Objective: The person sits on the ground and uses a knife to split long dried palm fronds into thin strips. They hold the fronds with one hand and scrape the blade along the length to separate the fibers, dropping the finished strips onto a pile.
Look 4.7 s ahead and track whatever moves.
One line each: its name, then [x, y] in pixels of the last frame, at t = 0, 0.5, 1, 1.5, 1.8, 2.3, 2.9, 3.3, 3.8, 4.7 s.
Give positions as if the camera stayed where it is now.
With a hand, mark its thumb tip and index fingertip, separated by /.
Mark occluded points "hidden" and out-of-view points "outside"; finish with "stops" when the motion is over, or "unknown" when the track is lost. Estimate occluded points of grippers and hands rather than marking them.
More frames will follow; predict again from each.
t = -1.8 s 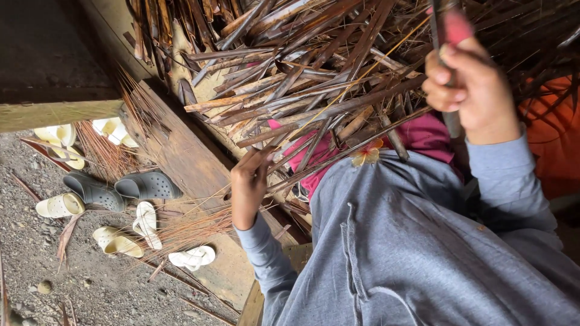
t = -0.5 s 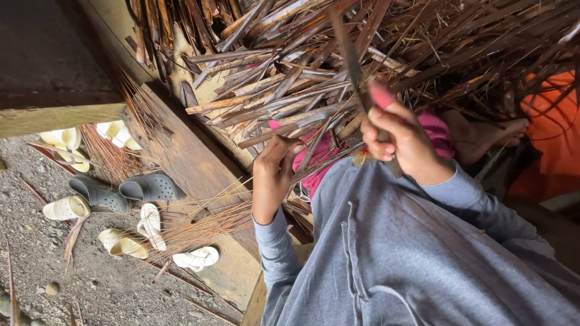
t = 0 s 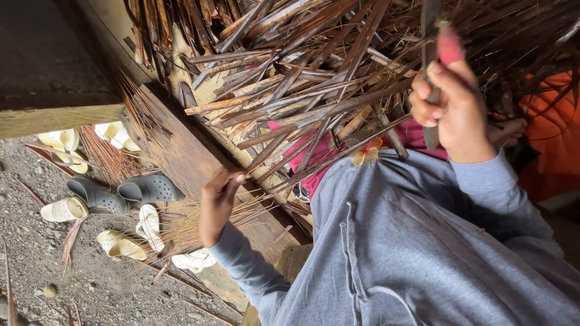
knife: [430, 59] [564, 52] [325, 147] [313, 155] [349, 110] [327, 146] [400, 81] [431, 68] [493, 35] [505, 50]
thin palm leaf rib: [340, 98] [302, 137] [361, 104] [346, 123] [352, 107] [366, 103] [366, 107] [358, 109] [354, 109] [272, 185]
left hand: [241, 179]/[246, 175] [191, 193]/[196, 187] [283, 165]/[289, 167] [264, 186]/[271, 183] [263, 174]/[269, 173] [286, 160]/[291, 157] [272, 166]/[275, 158] [253, 175]/[256, 166] [223, 190]/[227, 182] [79, 273]/[94, 250]
right hand: [433, 70]/[438, 26] [577, 27]/[550, 42] [343, 161]/[322, 136] [340, 168]/[312, 148] [367, 126]/[347, 96] [346, 156]/[323, 126] [409, 100]/[389, 69] [436, 83]/[427, 70] [496, 50]/[495, 5] [517, 71]/[500, 77]

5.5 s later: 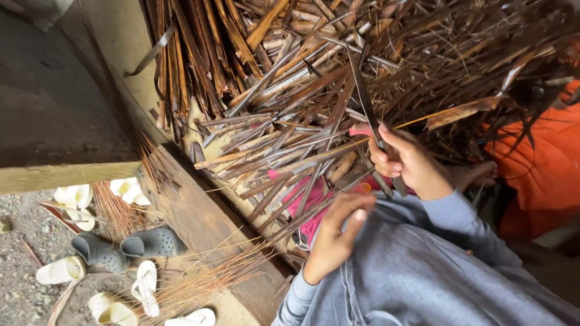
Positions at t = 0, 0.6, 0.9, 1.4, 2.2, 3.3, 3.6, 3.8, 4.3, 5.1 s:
knife: [374, 125] [362, 147] [354, 148] [342, 166] [438, 76] [343, 164] [373, 116] [368, 116] [463, 81] [363, 111]
thin palm leaf rib: [358, 143] [340, 137] [362, 144] [344, 141] [331, 135] [351, 133] [352, 146] [344, 144] [318, 165] [177, 202]
left hand: [356, 206]/[365, 189] [321, 187]/[332, 185] [332, 195]/[337, 193] [328, 172]/[337, 178] [318, 171]/[323, 181] [332, 173]/[342, 181] [334, 179]/[340, 190] [324, 175]/[332, 185] [283, 204]/[294, 204] [212, 180]/[214, 171]
right hand: [381, 128]/[361, 134] [374, 155]/[356, 128] [362, 152]/[339, 138] [356, 174]/[333, 160] [439, 77]/[436, 93] [360, 170]/[339, 155] [384, 128]/[378, 125] [379, 130]/[364, 113] [457, 66]/[455, 84] [370, 123]/[364, 102]

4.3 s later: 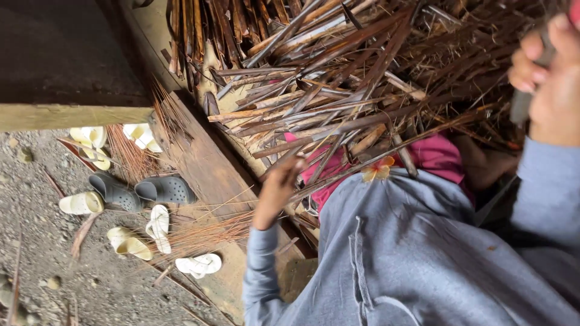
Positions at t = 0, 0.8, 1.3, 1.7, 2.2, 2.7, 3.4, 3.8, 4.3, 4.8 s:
knife: [544, 50] [404, 76] [382, 84] [382, 82] [340, 107] [359, 142] [369, 141] [368, 136] [377, 106] [421, 65]
thin palm leaf rib: [340, 133] [188, 153] hidden hidden hidden hidden hidden hidden hidden hidden
long dried palm leaf: hidden hidden outside outside outside [397, 19] [426, 60] [419, 62] [416, 65] [403, 78]
left hand: [297, 170]/[308, 172] [224, 134]/[227, 125] [292, 19]/[271, 18] [266, 23]/[262, 19] [258, 113]/[273, 119] [327, 134]/[337, 143] [359, 142]/[355, 141] [348, 141]/[351, 133] [347, 149]/[345, 144] [318, 153]/[322, 153]
right hand: [541, 29]/[530, 53] [410, 92]/[407, 65] [392, 105]/[388, 82] [387, 98]/[385, 75] [357, 124]/[345, 100] [380, 159]/[357, 122] [384, 157]/[363, 144] [374, 141]/[367, 140] [385, 120]/[375, 114] [426, 76]/[414, 62]

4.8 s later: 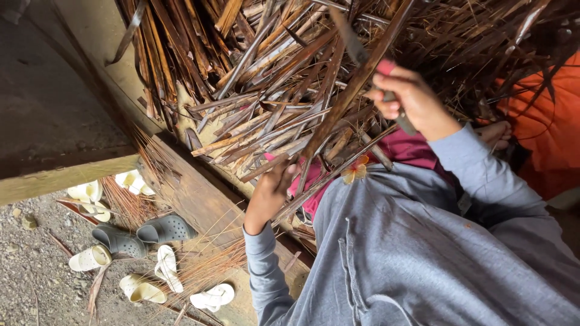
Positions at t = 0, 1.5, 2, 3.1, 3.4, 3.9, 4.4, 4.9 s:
knife: [370, 71] outside [320, 133] [318, 138] [312, 147] [381, 66] [330, 111] [365, 80]
long dried palm leaf: [355, 86] [373, 103] [361, 27] [368, 65] [356, 68] [350, 77] [348, 72] [343, 83]
left hand: [293, 171]/[299, 169] [194, 233]/[204, 243] [299, 135]/[305, 137] [304, 162]/[294, 146] [296, 160]/[297, 146] [284, 167]/[287, 158] [277, 167]/[280, 158] [263, 177]/[264, 171]
right hand: [376, 80]/[364, 68] outside [333, 145]/[321, 116] [336, 145]/[319, 133] [326, 154]/[307, 139] [383, 71]/[374, 61] [338, 121]/[323, 111] [372, 90]/[357, 74]

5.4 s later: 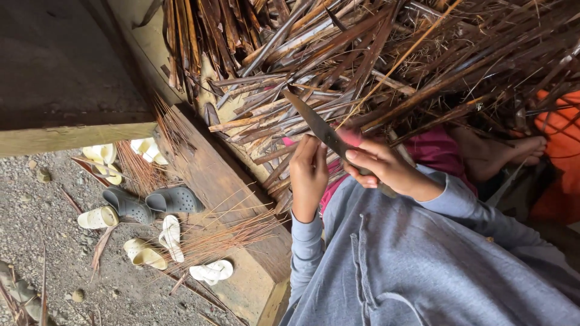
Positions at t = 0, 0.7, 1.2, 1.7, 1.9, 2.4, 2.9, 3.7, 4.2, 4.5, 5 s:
knife: [339, 146] [436, 66] [332, 154] [358, 115] [375, 91] [401, 82] [343, 148] [374, 103] [448, 72] [470, 63] [407, 88]
long dried palm leaf: [391, 71] [381, 88] [377, 80] [371, 86] [369, 91] [376, 93] [386, 87] [374, 101] [367, 121] [356, 125] [337, 109]
left hand: [324, 142]/[329, 147] [296, 164]/[300, 169] [316, 153]/[321, 164] [313, 156]/[319, 160] [310, 162]/[315, 165] [291, 176]/[294, 166] [325, 152]/[332, 155] [312, 164]/[319, 165] [272, 188]/[280, 188] [238, 208]/[247, 209] [250, 177]/[255, 176]
right hand: [351, 153]/[336, 131] [436, 80]/[439, 76] [343, 161]/[326, 143] [370, 128]/[355, 102] [390, 110]/[374, 82] [408, 102]/[396, 62] [357, 164]/[340, 136] [392, 130]/[375, 92] [452, 87]/[448, 60] [475, 74]/[477, 22] [419, 113]/[422, 58]

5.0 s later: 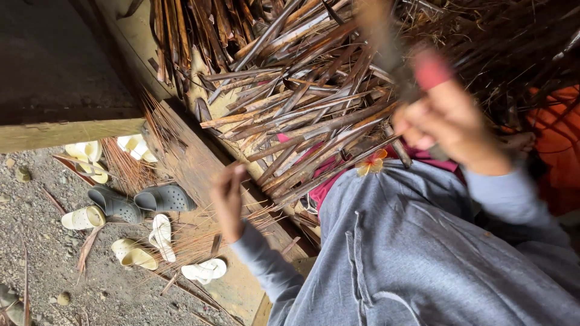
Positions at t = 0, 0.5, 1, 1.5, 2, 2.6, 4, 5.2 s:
knife: [403, 81] [355, 108] [408, 79] [512, 35] [363, 130] [365, 108] [475, 8] [349, 125]
long dried palm leaf: [331, 104] [377, 77] [371, 93] [360, 100] [292, 157] [386, 77] [392, 101] [352, 89]
left hand: [243, 173]/[248, 173] [291, 154]/[298, 149] [278, 166]/[283, 160] [217, 183]/[224, 176] [153, 209]/[189, 198] [341, 159]/[353, 159] [325, 152]/[334, 157] [329, 139]/[338, 148]
right hand: [416, 107]/[419, 51] [369, 128]/[350, 103] [418, 96]/[402, 53] [517, 44]/outside [391, 148]/[364, 108] [373, 122]/[375, 132] [465, 36]/outside [371, 135]/[349, 109]

